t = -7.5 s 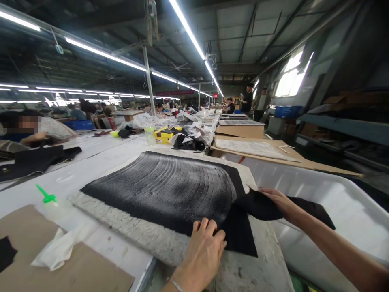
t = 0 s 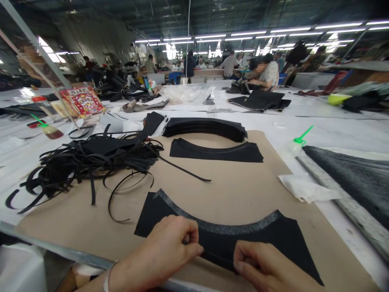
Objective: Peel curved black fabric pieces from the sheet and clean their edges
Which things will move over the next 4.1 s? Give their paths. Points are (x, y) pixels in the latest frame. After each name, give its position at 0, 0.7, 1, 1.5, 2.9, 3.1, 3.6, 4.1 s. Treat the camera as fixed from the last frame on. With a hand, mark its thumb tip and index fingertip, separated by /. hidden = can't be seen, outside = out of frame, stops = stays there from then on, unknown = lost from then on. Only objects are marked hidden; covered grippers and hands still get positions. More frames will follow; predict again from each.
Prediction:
curved black fabric piece: (220, 242) (217, 242) (217, 242) (217, 241) (214, 241) (214, 241) (226, 242) (216, 231)
thin black fabric strip: (216, 260) (216, 229) (216, 229) (215, 229) (214, 228) (214, 229) (223, 230) (210, 227)
left hand: (197, 246)/(195, 251) (201, 223)/(202, 226) (202, 223)/(203, 227) (201, 224)/(202, 227) (200, 225)/(200, 217) (199, 224)/(201, 218) (207, 245)/(227, 234) (212, 243)/(232, 233)
right hand: (238, 255)/(243, 269) (232, 230)/(235, 241) (232, 230)/(233, 239) (231, 228)/(232, 238) (229, 230)/(229, 228) (231, 230)/(231, 224) (236, 230)/(241, 233) (252, 229)/(255, 240)

